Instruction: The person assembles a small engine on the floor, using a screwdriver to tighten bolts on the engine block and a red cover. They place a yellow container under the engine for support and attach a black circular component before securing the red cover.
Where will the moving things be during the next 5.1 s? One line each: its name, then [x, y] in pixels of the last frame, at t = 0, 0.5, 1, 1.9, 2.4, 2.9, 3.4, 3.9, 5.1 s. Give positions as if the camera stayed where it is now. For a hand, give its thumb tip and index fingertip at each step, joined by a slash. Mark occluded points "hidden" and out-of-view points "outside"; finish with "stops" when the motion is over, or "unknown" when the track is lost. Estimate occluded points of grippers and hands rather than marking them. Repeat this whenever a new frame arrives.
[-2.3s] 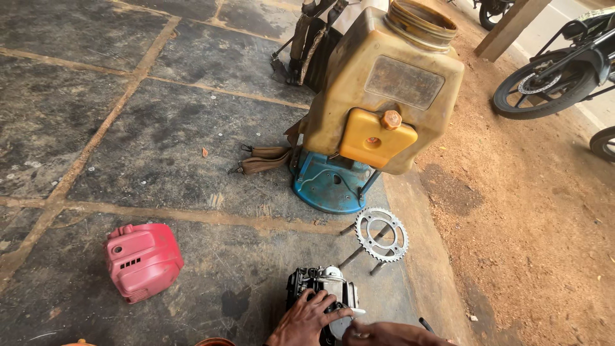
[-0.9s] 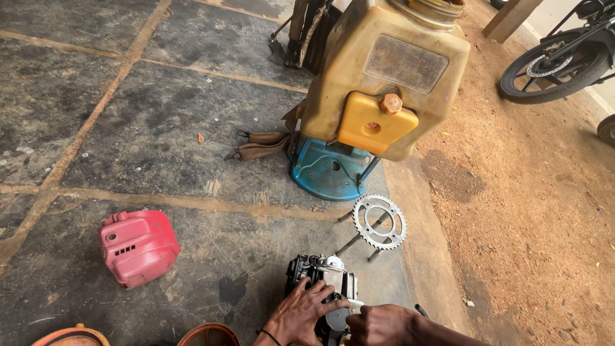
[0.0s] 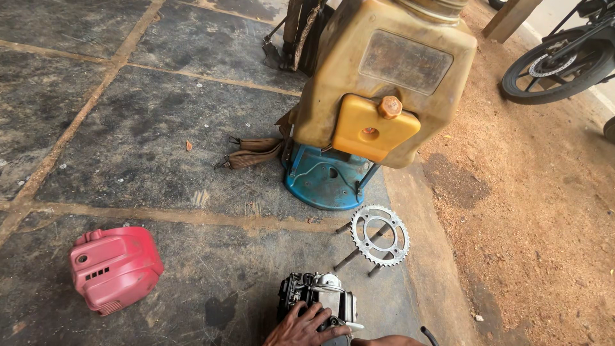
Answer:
small engine with yellow fuel tank: [317, 308] [318, 309] [316, 307] [323, 315] [323, 320] [327, 322] [326, 310] [320, 305] [305, 303]
teal T-handle hex key: hidden hidden hidden [383, 336] [379, 332] [367, 327] [353, 320] [332, 283] [370, 321]
left hand: outside/[348, 324] [331, 341]/[340, 319] [330, 336]/[339, 318] outside/[333, 305] outside/[334, 309] outside/[337, 312] outside/[334, 307] outside/[333, 305] [316, 306]/[319, 299]
right hand: outside outside outside/[367, 343] [392, 335]/[383, 326] [381, 327]/[391, 324] [358, 318]/[353, 315] [337, 298]/[351, 309] [334, 291]/[351, 311] [365, 327]/[369, 318]

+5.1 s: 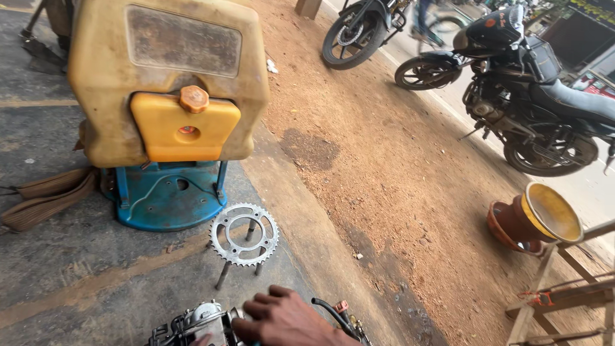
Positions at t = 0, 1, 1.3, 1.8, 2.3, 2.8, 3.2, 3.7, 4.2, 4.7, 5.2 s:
small engine with yellow fuel tank: [200, 329] outside outside [186, 342] outside outside stops
teal T-handle hex key: [242, 341] outside stops
left hand: [215, 323]/[217, 313] [159, 332]/[126, 319] [178, 343]/[168, 334] outside/[126, 312] outside outside outside outside outside outside outside
right hand: [246, 343]/[249, 329] [262, 309]/[261, 294] [231, 316]/[233, 300] [228, 340]/[221, 274] outside/[216, 316] outside/[259, 307] outside/[269, 326] outside/[277, 345] outside/[251, 336] outside/[273, 302] outside/[252, 311]

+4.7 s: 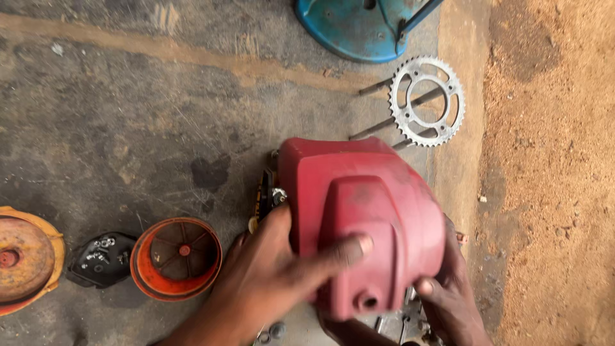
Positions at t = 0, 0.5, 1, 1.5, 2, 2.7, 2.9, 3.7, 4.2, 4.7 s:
red plastic engine cover: [361, 223] [339, 196] [330, 195] [328, 192] [330, 205] [333, 209] [335, 209] [331, 207] [331, 207] [315, 188]
left hand: [354, 247]/[340, 205] [338, 208]/[295, 195] [325, 209]/[288, 187] [299, 250]/[307, 164] [280, 233]/[294, 186] [280, 234]/[276, 228] [278, 235]/[276, 230] [275, 234]/[272, 235] [269, 238]/[269, 230] [226, 263]/[227, 250]
right hand: [416, 282]/[426, 209] [381, 237]/[389, 201] [361, 239]/[374, 204] [362, 238]/[377, 199] [362, 238]/[377, 198] [366, 233]/[373, 200] [356, 236]/[373, 205] [384, 233]/[382, 211] [321, 193]/[301, 190] [298, 182]/[299, 160]

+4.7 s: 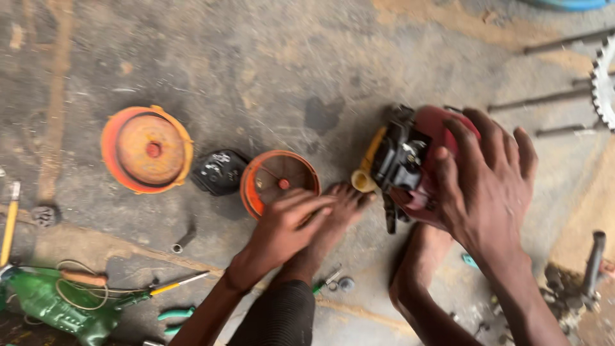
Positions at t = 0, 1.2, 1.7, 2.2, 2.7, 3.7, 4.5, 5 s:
red plastic engine cover: [444, 163] [442, 161] [456, 174] [454, 153] stops
steel T-handle socket wrench: [469, 325] [469, 325] [469, 325] [469, 325] [469, 325] [469, 325] [469, 325] outside
small bolt: hidden hidden [315, 165] [459, 212] [459, 211] [446, 205] hidden hidden
left hand: [324, 212]/[328, 200] [222, 167]/[212, 162] [308, 163]/[307, 152] [434, 234]/[448, 222] [426, 227]/[457, 214] [435, 219]/[451, 210] [402, 203]/[425, 197] [386, 203]/[420, 192]
right hand: [442, 154]/[450, 126] [448, 149]/[452, 140] [524, 171]/[510, 165] [527, 211]/[526, 201] [522, 221]/[529, 209] [468, 264]/[469, 256] [447, 209]/[441, 204] [398, 269]/[408, 260]

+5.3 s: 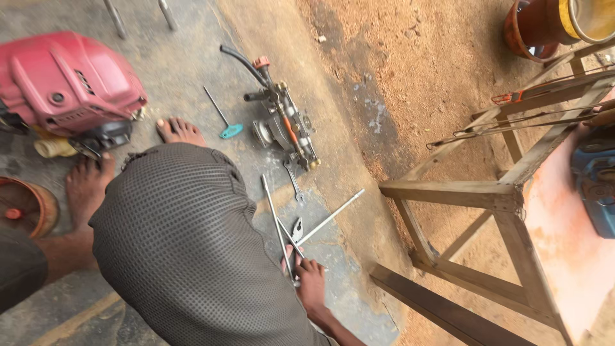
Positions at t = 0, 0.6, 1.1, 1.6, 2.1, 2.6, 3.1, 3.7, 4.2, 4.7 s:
steel T-handle socket wrench: [291, 242] [357, 230] hidden hidden hidden hidden hidden hidden hidden hidden
left hand: [111, 170]/[108, 160] outside/[1, 91] [138, 179]/[124, 88] [66, 101]/[73, 79] [85, 104]/[86, 93] [108, 108]/[107, 95] [75, 109]/[75, 93] [43, 94]/[54, 74] [42, 93]/[68, 75] outside
right hand: [290, 279]/[294, 274] [355, 201]/[357, 189] unknown

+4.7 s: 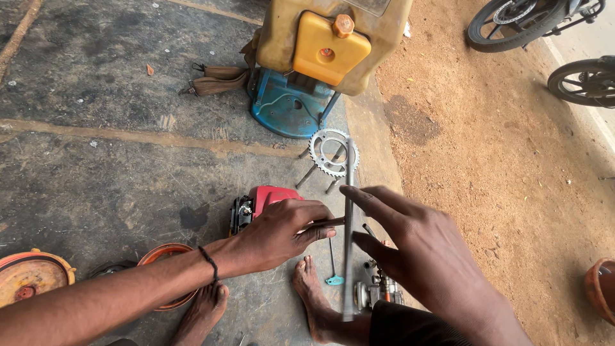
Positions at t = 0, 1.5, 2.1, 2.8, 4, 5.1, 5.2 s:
steel T-handle socket wrench: [348, 222] [341, 212] [334, 201] [337, 211] [348, 212] [340, 196] [332, 196]
left hand: [333, 237]/[323, 227] [323, 230]/[327, 220] [324, 226]/[327, 217] [323, 229]/[321, 223] [316, 230]/[324, 221] stops
right hand: [364, 238]/[349, 194] [352, 199]/[365, 199] [358, 214]/[313, 180] [355, 200]/[354, 194] [338, 225]/[329, 193] [365, 214]/[332, 181] [360, 227]/[325, 195]

